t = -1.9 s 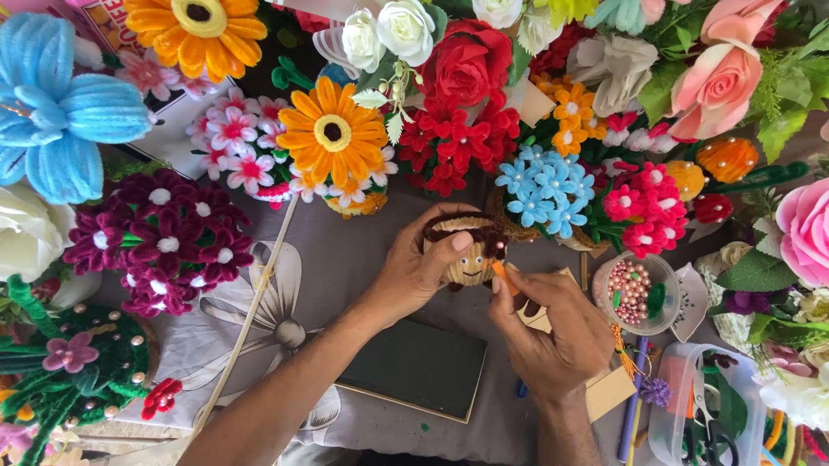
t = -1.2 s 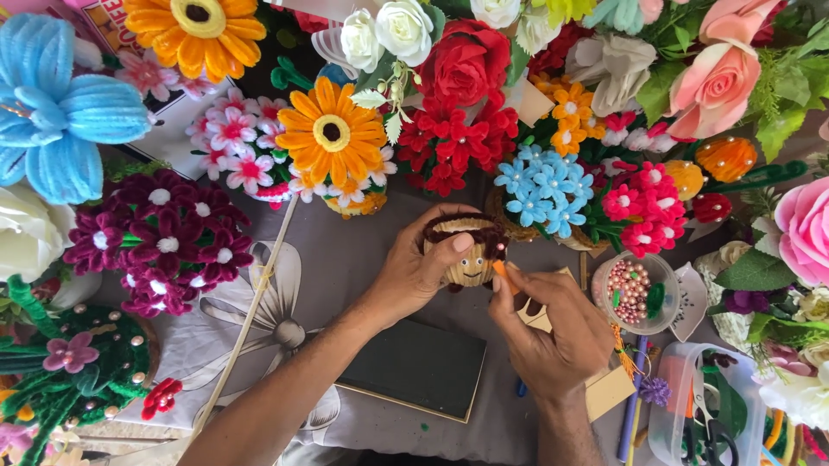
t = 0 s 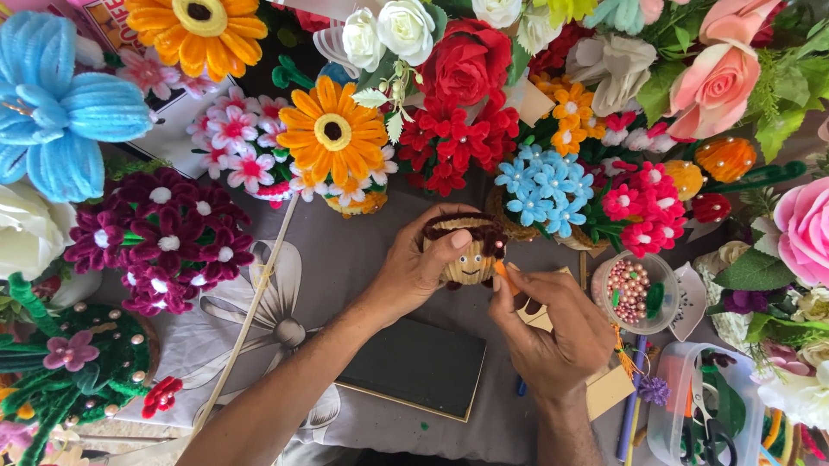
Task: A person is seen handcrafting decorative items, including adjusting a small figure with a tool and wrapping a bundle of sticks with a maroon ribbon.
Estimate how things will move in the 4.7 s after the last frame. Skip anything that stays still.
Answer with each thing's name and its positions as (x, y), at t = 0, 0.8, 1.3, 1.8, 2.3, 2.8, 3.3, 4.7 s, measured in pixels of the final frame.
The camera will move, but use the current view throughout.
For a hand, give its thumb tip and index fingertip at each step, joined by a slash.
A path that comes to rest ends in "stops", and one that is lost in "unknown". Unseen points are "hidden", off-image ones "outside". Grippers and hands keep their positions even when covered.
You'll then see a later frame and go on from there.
right hand: (498, 274)/(515, 279) (498, 277)/(515, 279) (492, 277)/(510, 277) (497, 273)/(511, 273) (489, 279)/(508, 277) (505, 281)/(525, 280) (482, 285)/(503, 285) (486, 283)/(506, 288)

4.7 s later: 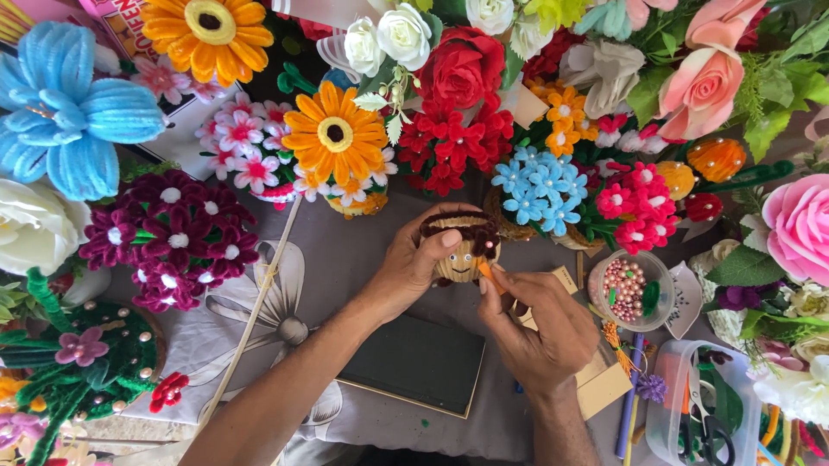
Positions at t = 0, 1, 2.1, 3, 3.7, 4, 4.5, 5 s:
short orange stick tool: (487, 273) (515, 277) (468, 277) stops
left hand: (460, 233)/(478, 217) (463, 254)/(467, 221) (455, 240)/(460, 206) (455, 242)/(462, 208) stops
right hand: (485, 278)/(503, 283) (510, 280)/(530, 275) (460, 287)/(485, 290) stops

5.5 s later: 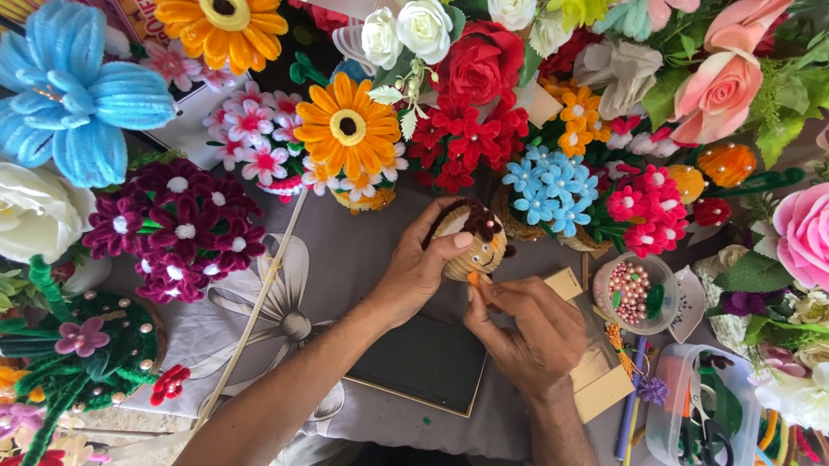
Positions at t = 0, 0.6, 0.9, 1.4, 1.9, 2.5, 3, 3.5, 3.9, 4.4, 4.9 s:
short orange stick tool: (474, 280) (476, 277) (479, 278) (480, 276) (477, 280) (500, 282) (486, 281) (486, 278) (484, 280) (481, 279) (489, 273)
right hand: (466, 288)/(488, 295) (467, 289)/(489, 289) (472, 289)/(493, 294) (475, 285)/(494, 295) (474, 289)/(492, 296) (493, 284)/(512, 278) (478, 289)/(499, 288) (479, 284)/(501, 287) (477, 284)/(495, 286) (475, 285)/(493, 284) (485, 280)/(503, 282)

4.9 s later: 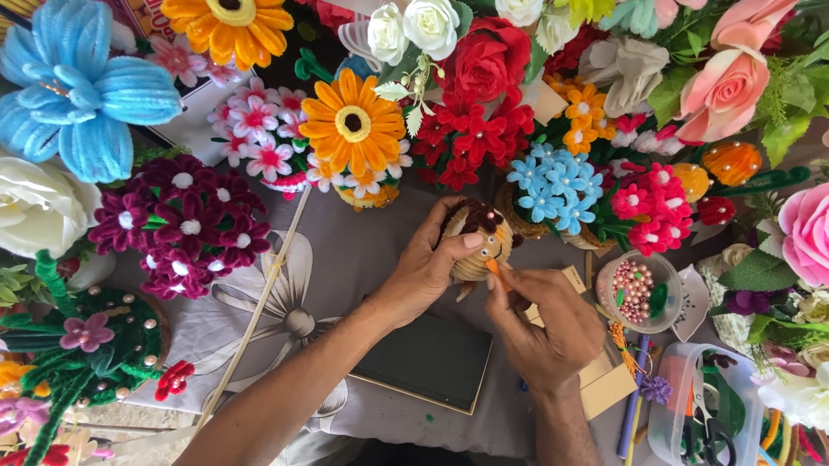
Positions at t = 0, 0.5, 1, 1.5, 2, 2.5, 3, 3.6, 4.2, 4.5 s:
short orange stick tool: (495, 271) (493, 275) (489, 275) (491, 278) (494, 277) (492, 279) (489, 277) (482, 273) (489, 276) (517, 280)
right hand: (490, 278)/(508, 280) (485, 284)/(505, 288) (482, 284)/(502, 289) (483, 282)/(504, 291) (489, 280)/(507, 288) (487, 283)/(505, 292) (482, 286)/(503, 292) (476, 286)/(496, 291) (485, 280)/(501, 290) (512, 280)/(530, 278)

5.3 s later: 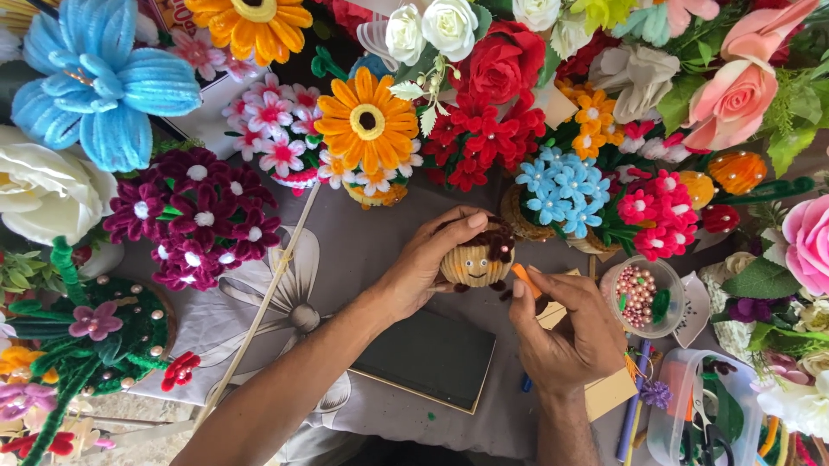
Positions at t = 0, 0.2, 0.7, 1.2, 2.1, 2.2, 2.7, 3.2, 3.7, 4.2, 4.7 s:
small tan pipe-cleaner pot with smiley face: (475, 254) (475, 252) (473, 246) (476, 237) stops
short orange stick tool: (525, 277) (512, 280) (483, 282) (500, 278) (501, 269) (495, 271) (506, 268) (498, 268) stops
left hand: (480, 219)/(489, 231) (481, 217)/(484, 230) (477, 214)/(479, 224) (483, 227)/(481, 205) stops
right hand: (518, 278)/(537, 276) (506, 277)/(525, 277) (475, 287)/(495, 287) (493, 279)/(512, 289) (495, 274)/(511, 282) (486, 278)/(505, 285) (502, 273)/(516, 281) (494, 275)/(511, 285) stops

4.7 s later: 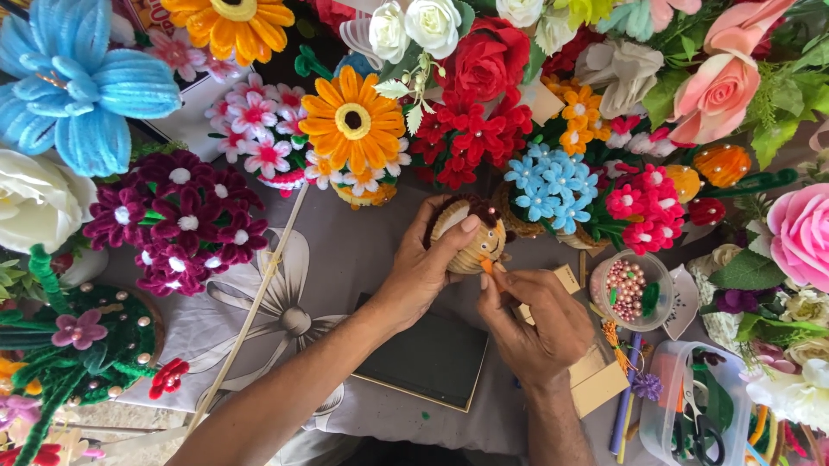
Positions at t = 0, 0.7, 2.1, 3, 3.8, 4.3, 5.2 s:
small tan pipe-cleaner pot with smiley face: (466, 236) (470, 240) (465, 250) (453, 248) (461, 257) (458, 258) (448, 269)
short orange stick tool: (487, 268) (493, 273) (500, 279) (512, 271) (527, 276) (478, 375) (491, 368)
left hand: (472, 221)/(466, 205) (469, 219)/(477, 209) (472, 213)/(469, 240) (448, 190)/(465, 224) (468, 213)/(479, 236) (481, 277)/(476, 233) (393, 352)/(370, 296)
right hand: (485, 275)/(504, 287) (486, 277)/(504, 279) (494, 276)/(512, 283) (515, 270)/(526, 269) (533, 279)/(547, 275) (486, 385)/(480, 372) (501, 381)/(498, 359)

